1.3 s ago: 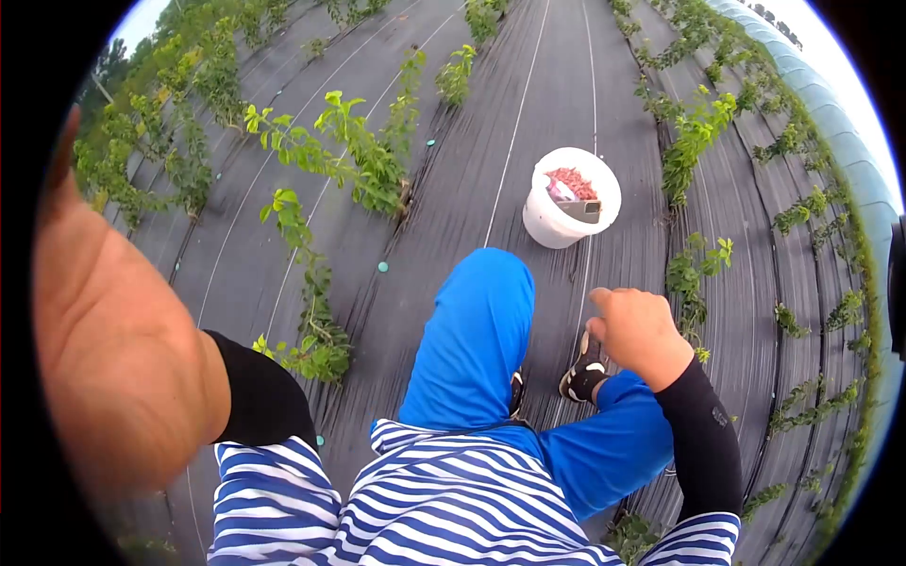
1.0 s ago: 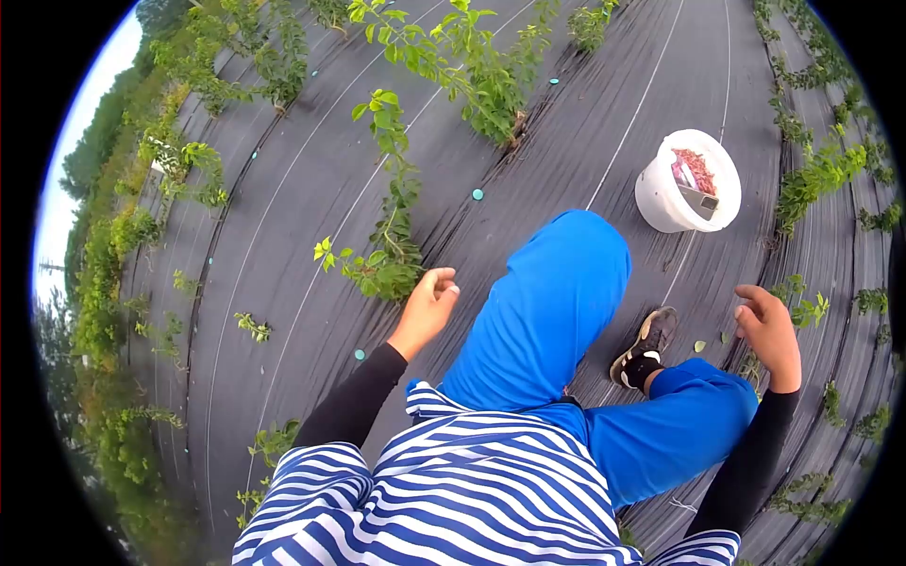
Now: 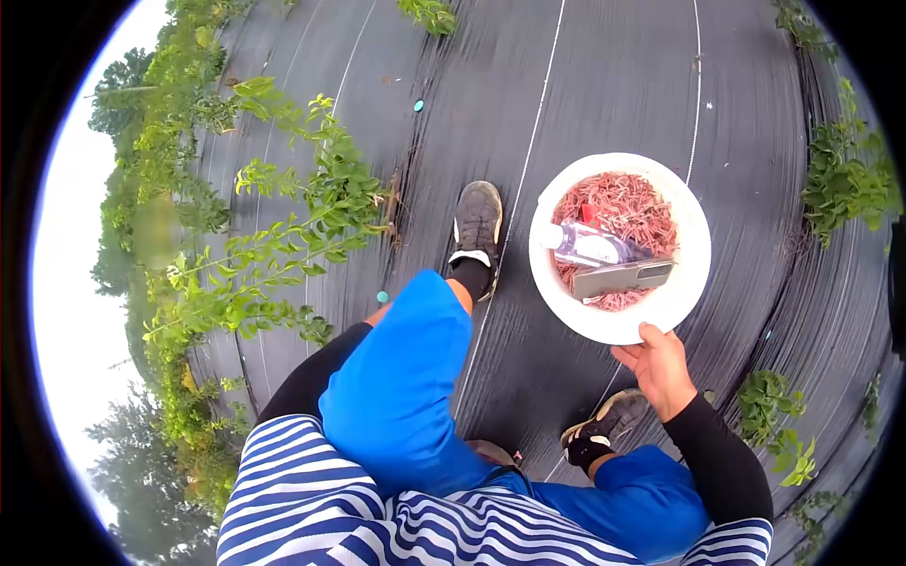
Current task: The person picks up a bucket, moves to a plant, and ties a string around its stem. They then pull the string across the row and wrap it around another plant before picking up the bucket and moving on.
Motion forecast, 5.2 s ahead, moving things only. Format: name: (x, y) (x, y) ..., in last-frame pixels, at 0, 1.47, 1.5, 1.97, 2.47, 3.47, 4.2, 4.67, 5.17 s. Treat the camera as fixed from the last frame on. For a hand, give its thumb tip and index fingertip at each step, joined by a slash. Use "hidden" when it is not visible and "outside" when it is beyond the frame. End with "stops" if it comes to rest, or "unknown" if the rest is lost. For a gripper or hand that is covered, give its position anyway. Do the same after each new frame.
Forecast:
white plastic bucket with ties and phone: (620, 248) (631, 138) stops
left hand: (464, 292)/(470, 282) (385, 204)/(390, 197) (385, 203)/(390, 196) (398, 223)/(403, 211) (364, 255)/(364, 257) (371, 221)/(386, 211) (410, 287)/(430, 261) (320, 204)/(326, 202) (336, 179)/(331, 177)
right hand: (644, 326)/(637, 311) (624, 340)/(625, 319) (621, 348)/(624, 325) (609, 318)/(615, 273) (580, 245)/(602, 201) (650, 179)/(657, 178) (557, 168)/(568, 168) (512, 190)/(516, 184) (513, 194)/(518, 190)

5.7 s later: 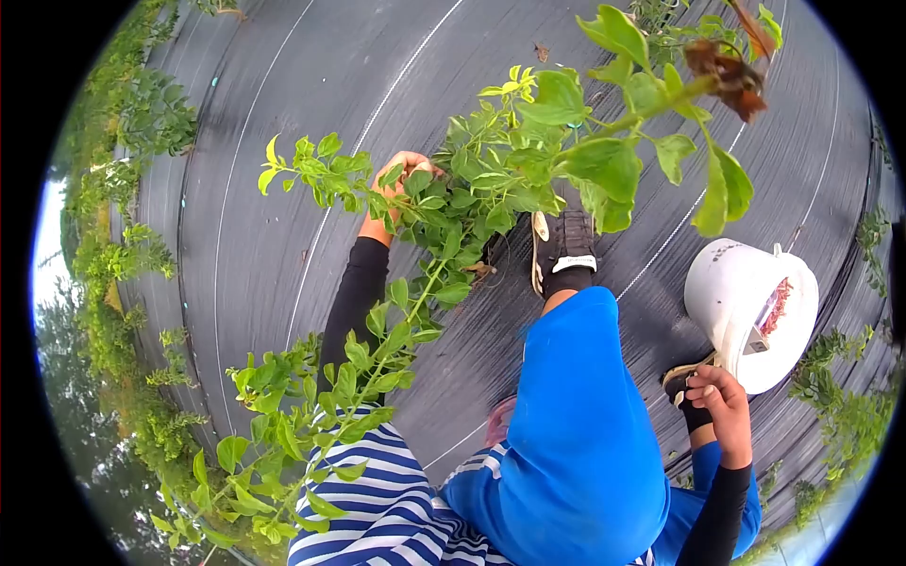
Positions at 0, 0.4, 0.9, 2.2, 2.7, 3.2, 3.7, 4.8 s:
left hand: (428, 166)/(428, 163) (363, 191)/(371, 187) (402, 198)/(405, 192) (425, 244)/(410, 220) (446, 224)/(447, 202) (439, 240)/(432, 218) (426, 245)/(426, 227) (359, 221)/(367, 225)
right hand: (707, 385)/(700, 370) (703, 391)/(697, 376) (691, 399)/(686, 381) (676, 394)/(672, 377) (674, 392)/(671, 375) (672, 391)/(669, 375) (672, 388)/(668, 373) (659, 397)/(655, 384)

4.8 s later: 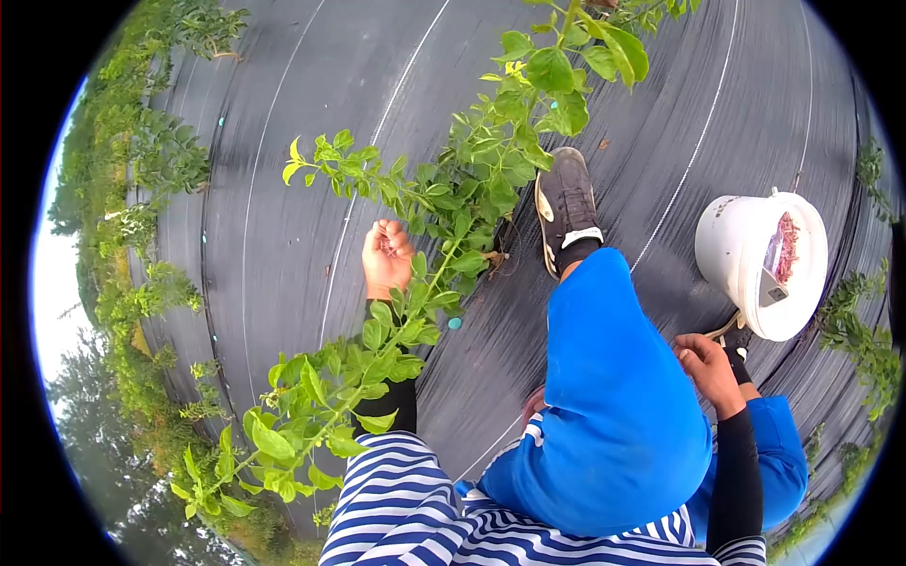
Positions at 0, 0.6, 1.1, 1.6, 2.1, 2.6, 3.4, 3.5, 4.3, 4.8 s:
left hand: (375, 224)/(383, 227) (429, 184)/(433, 175) (422, 173)/(430, 168) (426, 201)/(428, 189) (427, 212)/(427, 197) (426, 223)/(426, 207) (413, 246)/(415, 224) (423, 244)/(422, 221) (425, 212)/(437, 214) (439, 333)/(446, 332)
right hand: (684, 355)/(678, 343) (680, 342)/(676, 334) (680, 341)/(676, 332) (679, 337)/(673, 329) (677, 337)/(673, 330) (678, 338)/(674, 329) (682, 288)/(675, 280) (676, 258)/(667, 250) (461, 217)/(455, 207) (488, 136)/(484, 150)

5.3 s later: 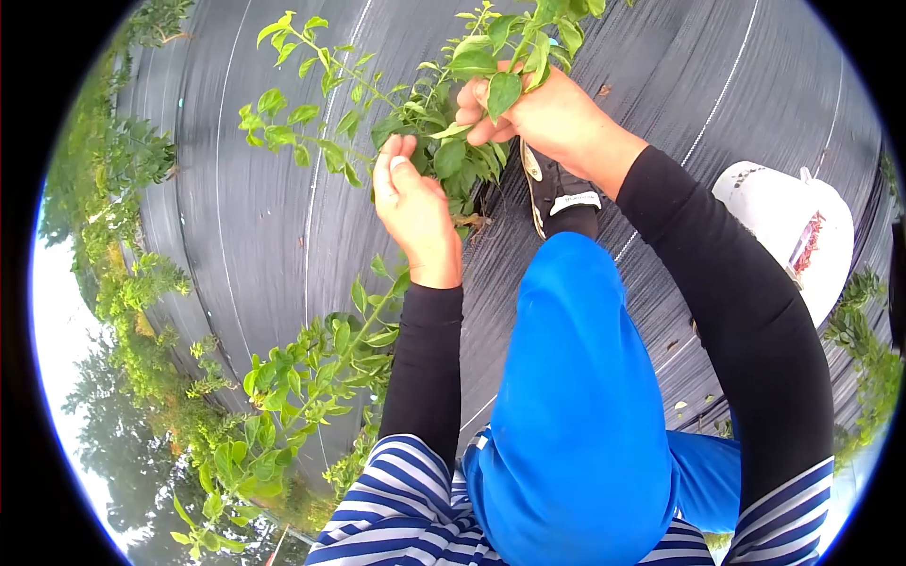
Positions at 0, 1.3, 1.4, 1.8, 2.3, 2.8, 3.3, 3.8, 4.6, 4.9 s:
long white wire: hidden (485, 196) (504, 193) (499, 188) (493, 184) (494, 182) (513, 175) (535, 139) (562, 155) (562, 199)
left hand: (398, 156)/(394, 138) (465, 203)/(467, 192) (494, 216)/(494, 198) (521, 199)/(523, 195) (490, 252)/(492, 238) (461, 227)/(463, 218) (458, 218)/(465, 212) (463, 224)/(463, 211) (471, 205)/(467, 207) (469, 229)/(469, 228)
right hand: (468, 84)/(463, 101) (443, 126)/(431, 119) (439, 143)/(427, 136) (447, 211)/(421, 184) (524, 207)/(525, 201) (517, 189)/(521, 185) (550, 124)/(562, 130) (570, 77)/(588, 83) (612, 96)/(625, 110) (648, 169)/(666, 180)

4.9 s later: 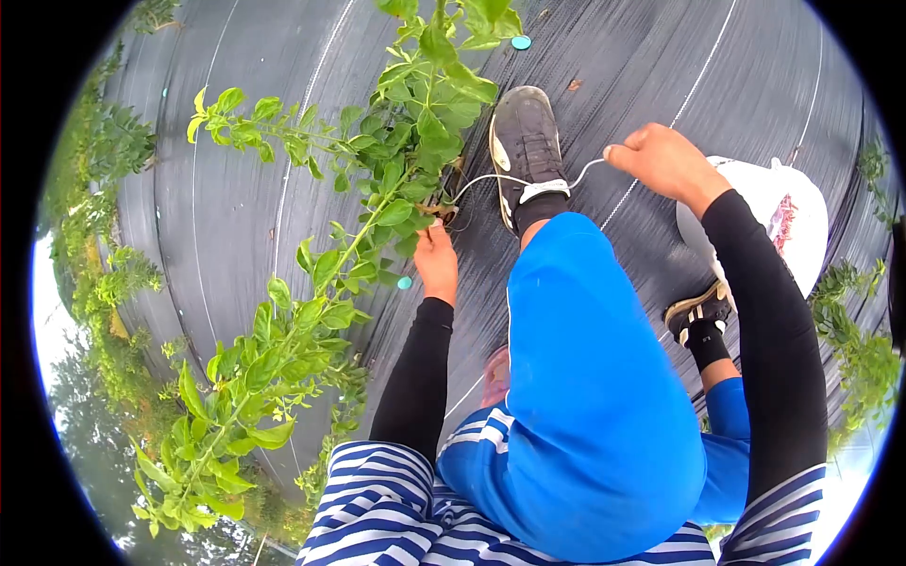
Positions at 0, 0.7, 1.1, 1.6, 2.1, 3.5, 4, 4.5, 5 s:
long white wire: (527, 183) (491, 180) (497, 227) (488, 262) (736, 270) (597, 211) (618, 264) (715, 331) (746, 492)
small bunch of reddish twist ties: hidden hidden hidden hidden hidden hidden outside outside (763, 524)
left hand: (435, 220)/(437, 220) (457, 200)/(466, 215) (455, 200)/(459, 219) (436, 249)/(454, 263) (455, 366)/(473, 375) unknown
right hand: (612, 151)/(631, 165) (579, 277)/(581, 267) (568, 360)/(569, 349) (554, 450)/(555, 437) outside (648, 345)/(644, 343) (682, 419)/(669, 418) outside outside/(666, 565)

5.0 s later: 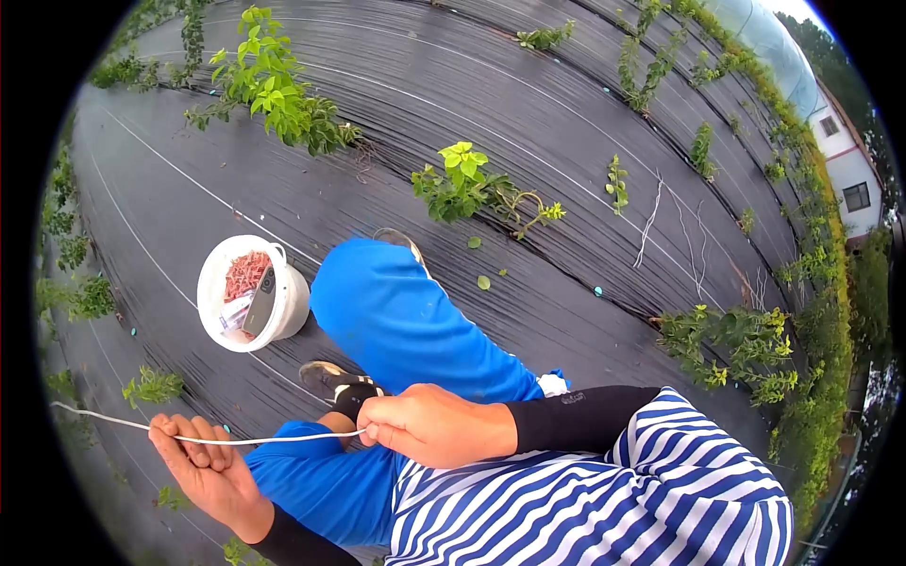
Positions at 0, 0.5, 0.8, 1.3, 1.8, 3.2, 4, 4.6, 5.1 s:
white plastic bucket with ties and phone: (252, 293) (252, 293) (252, 293) (252, 293) (252, 293) (164, 261) (150, 224) (145, 208) (111, 151)
long white wire: (212, 441) (678, 149) (645, 221) stops
small bunch of reddish twist ties: (202, 423) (203, 360) (214, 326) hidden hidden hidden hidden hidden hidden
left hand: (153, 432)/(167, 418) (181, 339)/(198, 330) (196, 317)/(204, 309) (177, 283)/(182, 281) (156, 482)/(160, 467) (183, 435)/(189, 420) (111, 226)/(108, 227) (117, 162)/(116, 155) (117, 140)/(121, 123)
right hand: (376, 430)/(374, 435) (673, 242)/(685, 228) (596, 271)/(603, 252) (528, 321)/(533, 309) (435, 263)/(429, 261) (175, 269)/(180, 272) (168, 242)/(175, 249) (163, 235)/(172, 241) (132, 200)/(135, 205)

